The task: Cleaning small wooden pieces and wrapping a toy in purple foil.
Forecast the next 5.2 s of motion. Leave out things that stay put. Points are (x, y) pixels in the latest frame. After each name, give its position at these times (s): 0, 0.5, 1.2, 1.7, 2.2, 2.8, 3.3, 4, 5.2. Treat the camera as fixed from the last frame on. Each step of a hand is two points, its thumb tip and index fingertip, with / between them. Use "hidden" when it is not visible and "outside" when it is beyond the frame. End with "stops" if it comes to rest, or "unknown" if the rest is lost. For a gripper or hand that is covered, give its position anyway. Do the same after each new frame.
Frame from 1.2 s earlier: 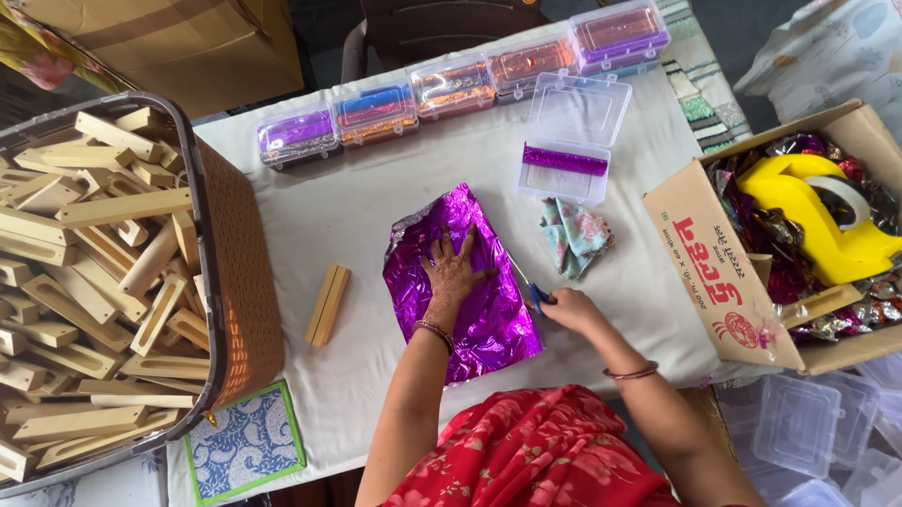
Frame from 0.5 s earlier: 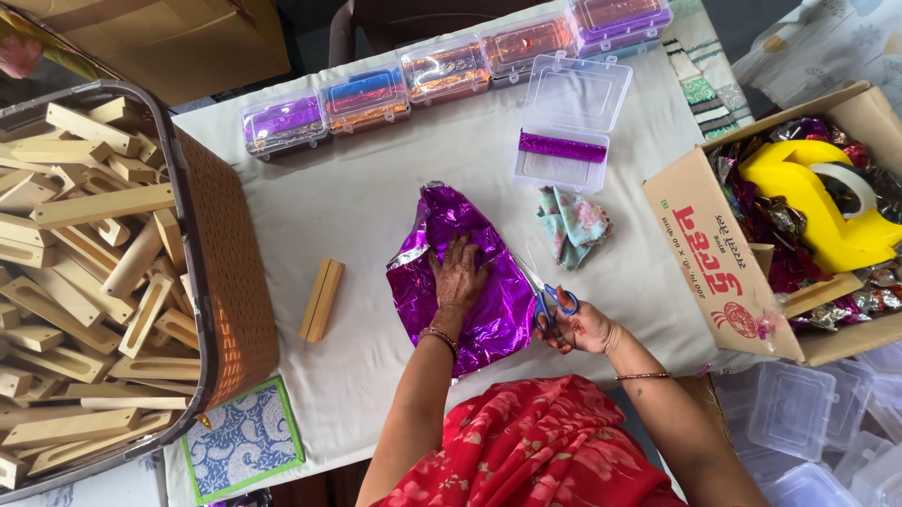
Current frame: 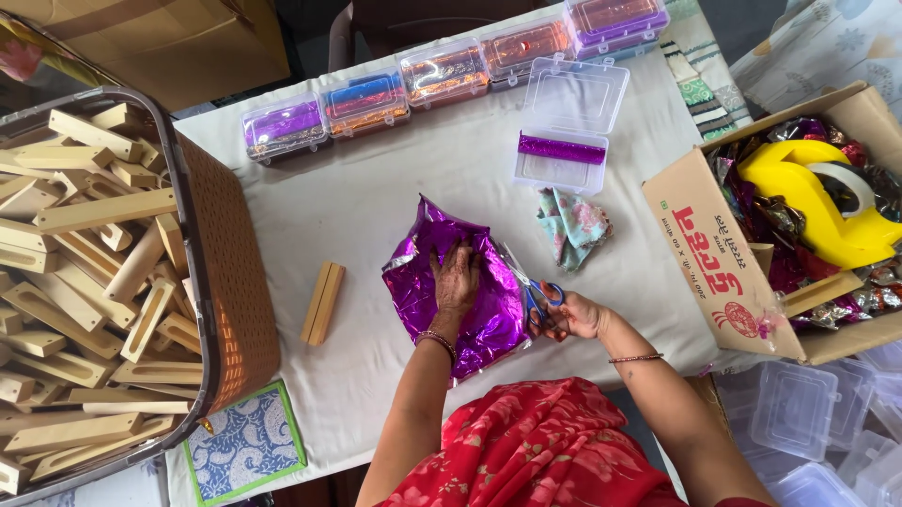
blue-handled scissors: (527, 283) (513, 264) (526, 281) (541, 269) (533, 272) (525, 268) (522, 262) (517, 255) (500, 225)
left hand: (478, 255)/(473, 251) (477, 259)/(472, 239) (491, 282)/(460, 214) (469, 250)/(462, 239) (469, 253)/(464, 241) (496, 269)/(448, 208) (498, 265)/(459, 212) (496, 268)/(454, 212) (496, 269)/(448, 212)
right hand: (546, 281)/(539, 321) (526, 257)/(503, 292) (525, 283)/(527, 305) (546, 294)/(570, 274) (536, 291)/(561, 269) (521, 289)/(551, 281) (520, 282)/(546, 271) (511, 273)/(544, 265) (501, 244)/(528, 232)

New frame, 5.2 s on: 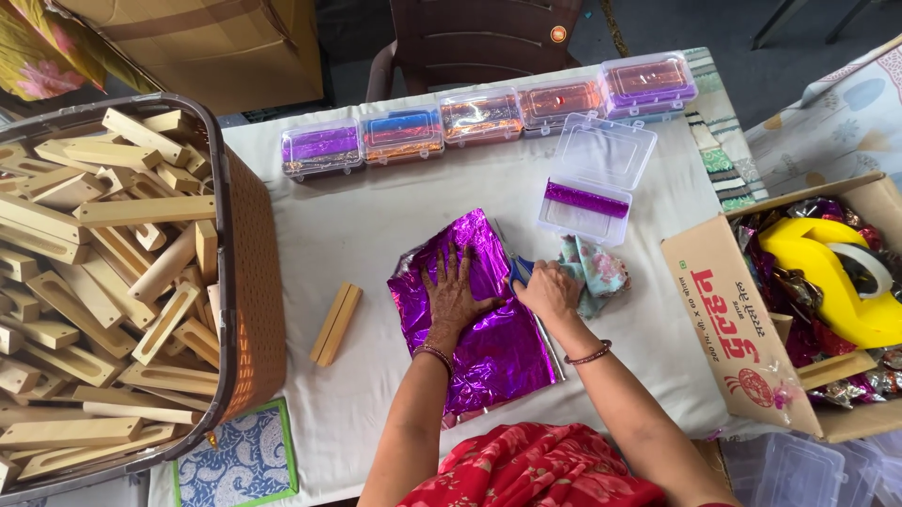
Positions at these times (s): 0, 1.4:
blue-handled scissors: (514, 262) (549, 271)
left hand: (507, 306)/(465, 245) (499, 304)/(470, 264)
right hand: (514, 281)/(541, 272) (538, 286)/(574, 275)

